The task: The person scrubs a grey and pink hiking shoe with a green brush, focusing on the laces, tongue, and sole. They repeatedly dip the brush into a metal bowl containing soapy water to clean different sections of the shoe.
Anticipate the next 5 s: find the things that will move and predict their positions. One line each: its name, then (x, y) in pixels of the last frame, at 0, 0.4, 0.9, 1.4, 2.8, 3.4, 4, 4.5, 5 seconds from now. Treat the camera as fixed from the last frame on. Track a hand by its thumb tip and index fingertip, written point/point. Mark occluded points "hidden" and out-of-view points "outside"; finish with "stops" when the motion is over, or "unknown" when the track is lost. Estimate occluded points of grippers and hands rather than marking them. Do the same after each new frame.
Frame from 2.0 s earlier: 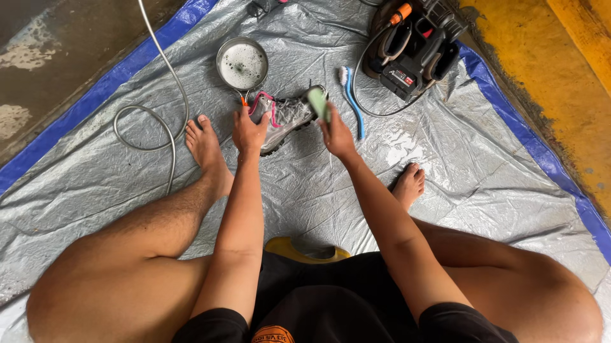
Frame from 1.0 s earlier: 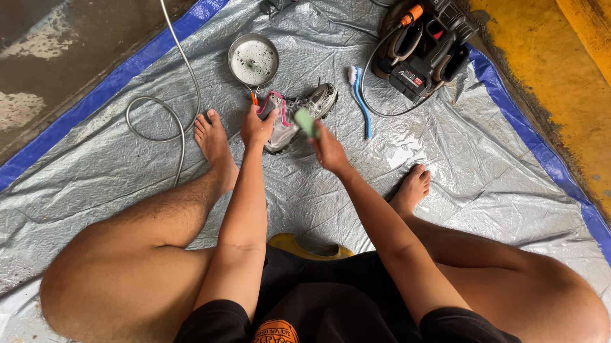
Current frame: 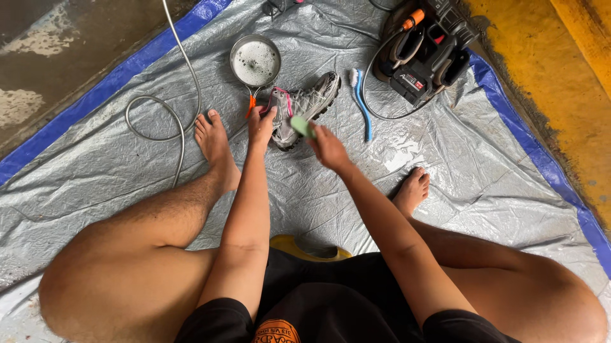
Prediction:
grey and pink hiking shoe: (303, 108) (301, 110) (302, 107) (307, 111) (309, 108) (309, 109) (306, 105) (313, 100) (315, 117)
green scrub brush: (304, 128) (306, 117) (286, 129) (309, 127) (300, 101) (301, 101) (293, 117) (298, 149) (329, 132)
left hand: (278, 106)/(269, 107) (264, 108)/(265, 104) (264, 110)/(268, 109) (290, 118)/(278, 116) (287, 117)/(281, 117) (287, 117)/(282, 117) (285, 115)/(283, 117) (293, 106)/(290, 109) (309, 126)/(300, 125)
right hand: (305, 140)/(309, 131) (303, 132)/(310, 117) (290, 144)/(290, 128) (300, 141)/(311, 127) (288, 132)/(306, 104) (287, 127)/(307, 104) (288, 129)/(302, 112) (297, 162)/(302, 144) (326, 140)/(334, 133)

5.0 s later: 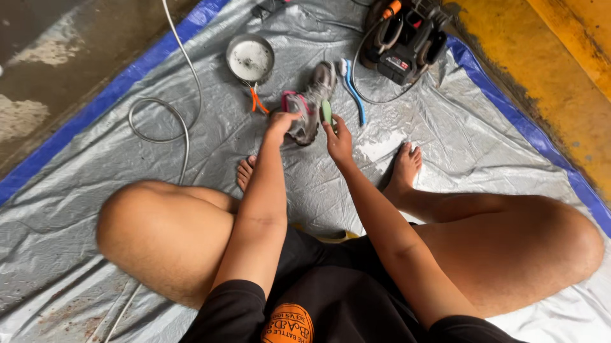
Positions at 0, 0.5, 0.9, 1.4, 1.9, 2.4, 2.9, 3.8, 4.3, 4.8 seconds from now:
green scrub brush: (327, 113) (318, 111) (321, 112) (308, 137) (303, 136) (301, 124) (303, 135) (302, 123) stops
left hand: (306, 111)/(297, 114) (300, 119)/(288, 122) (305, 119)/(294, 122) (289, 109)/(289, 117) (286, 105)/(285, 113) (288, 113)/(277, 111) (283, 113)/(278, 94) (290, 123)/(293, 99) (296, 135)/(293, 96) (290, 138)/(291, 98)
right hand: (324, 121)/(331, 115) (308, 121)/(319, 110) (306, 127)/(324, 111) (309, 149)/(312, 130) (306, 148)/(307, 130) (305, 138)/(306, 119) (307, 147)/(306, 129) (306, 134)/(303, 116) (309, 134)/(304, 121) (307, 130)/(301, 120)

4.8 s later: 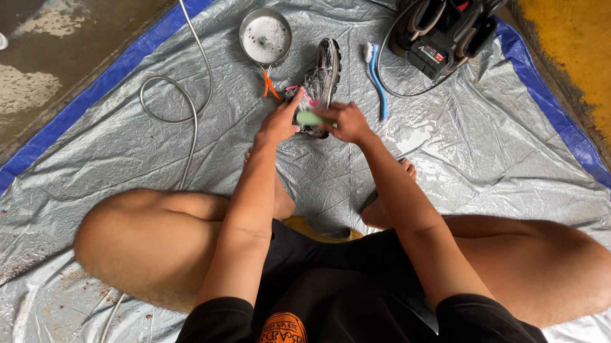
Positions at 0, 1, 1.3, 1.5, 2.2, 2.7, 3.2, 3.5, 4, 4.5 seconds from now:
green scrub brush: (311, 118) (318, 111) (318, 106) (316, 119) (313, 115) (321, 105) (318, 113) (325, 105) (320, 108) (315, 120)
left hand: (298, 131)/(302, 87) (297, 114)/(307, 83) (296, 112)/(309, 82) (299, 114)/(309, 82) (302, 111)/(316, 84) (298, 112)/(314, 85) (297, 111)/(313, 83) (298, 112)/(313, 84) (297, 113)/(312, 85) (295, 104)/(311, 88)
right hand: (317, 123)/(312, 111) (326, 117)/(323, 104) (324, 112)/(320, 98) (322, 116)/(314, 111) (313, 110)/(321, 100) (321, 101)/(331, 90) (317, 110)/(332, 105) (319, 103)/(342, 103) (315, 107)/(336, 104) (311, 118)/(327, 112)

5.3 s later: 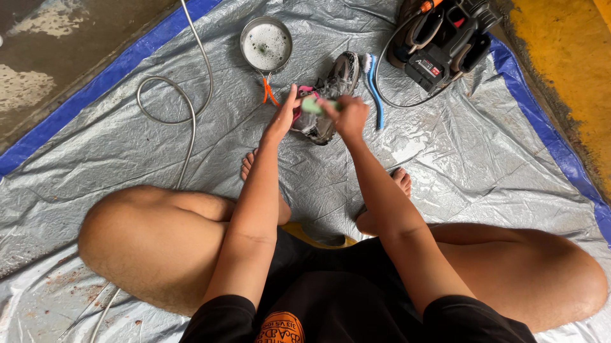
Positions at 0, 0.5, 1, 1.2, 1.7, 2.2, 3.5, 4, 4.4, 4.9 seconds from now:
grey and pink hiking shoe: (327, 97) (326, 96) (322, 101) (321, 100) (319, 96) (317, 93) (320, 96) (315, 102) (321, 110) (323, 119)
green scrub brush: (318, 106) (306, 126) (313, 138) (322, 121) (323, 116) (315, 133) (350, 93) (326, 101) (326, 118) (341, 114)
left hand: (297, 86)/(314, 97) (276, 82)/(306, 94) (285, 82)/(304, 92) (301, 89)/(303, 95) (301, 96)/(299, 93) (299, 109)/(272, 84) (321, 114)/(313, 102) (300, 107)/(299, 124) (310, 127)/(309, 133) (313, 141)/(310, 141)
right hand: (317, 104)/(334, 107) (301, 125)/(322, 123) (307, 136)/(324, 126) (322, 120)/(342, 119) (322, 117)/(341, 115) (313, 131)/(332, 128) (340, 101)/(353, 112) (311, 114)/(319, 117) (329, 122)/(329, 114) (343, 118)/(348, 110)

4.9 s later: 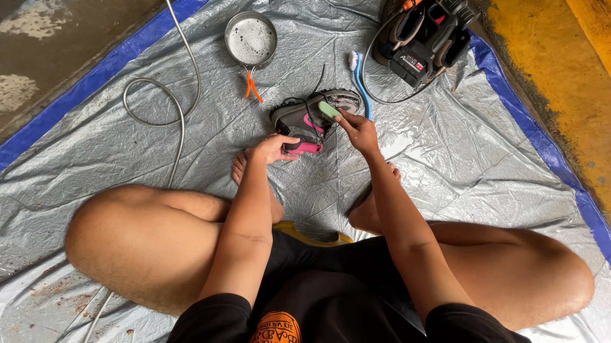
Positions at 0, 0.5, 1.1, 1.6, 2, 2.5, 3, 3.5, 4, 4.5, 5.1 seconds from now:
grey and pink hiking shoe: (313, 118) (304, 119) (317, 96) (316, 96) (320, 91) (322, 88) (315, 81) (318, 84) (324, 87) stops
green scrub brush: (331, 112) (322, 100) (264, 48) (264, 42) (307, 71) (322, 85) (324, 86) (338, 74) (337, 81) (343, 82) (344, 80)
left hand: (304, 140)/(301, 140) (298, 131)/(287, 120) (299, 97)/(290, 96) (299, 106)/(295, 96) (309, 102)/(306, 85) (320, 106)/(306, 55) (320, 101)/(309, 44) (325, 107)/(312, 46) (331, 104)/(324, 39) (330, 103)/(329, 61) (322, 84)/(332, 59)
right hand: (333, 116)/(338, 109) (321, 110)/(328, 107) (272, 62)/(276, 46) (269, 52)/(272, 36) (313, 80)/(314, 65) (327, 95)/(326, 76) (328, 97)/(328, 77) (339, 86)/(343, 68) (338, 93)/(340, 75) (346, 95)/(347, 77) (346, 93)/(349, 74)

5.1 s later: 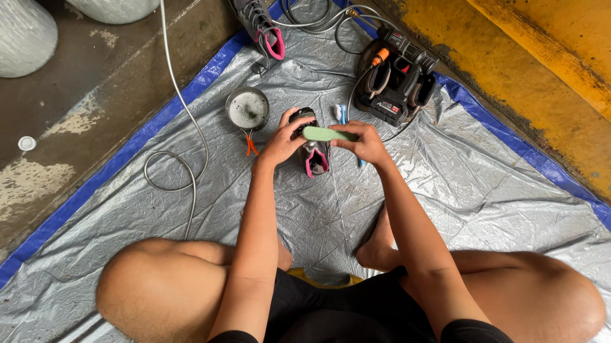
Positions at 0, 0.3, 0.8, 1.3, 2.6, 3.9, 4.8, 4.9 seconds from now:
grey and pink hiking shoe: (310, 143) (311, 145) (314, 151) (321, 153) (321, 152) (297, 149) (296, 139) (297, 139)
green scrub brush: (327, 134) (328, 136) (325, 127) (325, 129) (330, 132) (313, 142) (311, 155) (308, 155)
left hand: (309, 140)/(314, 118) (308, 142)/(313, 112) (313, 151)/(306, 115) (329, 151)/(317, 119) (329, 151)/(319, 115) (294, 129)/(279, 118) (289, 121)/(276, 110) (287, 122)/(273, 113)
right hand: (330, 145)/(330, 129) (330, 144)/(326, 131) (329, 138)/(329, 124) (330, 136)/(328, 122) (334, 145)/(332, 129) (312, 153)/(316, 142) (311, 165)/(313, 150) (309, 165)/(311, 148)

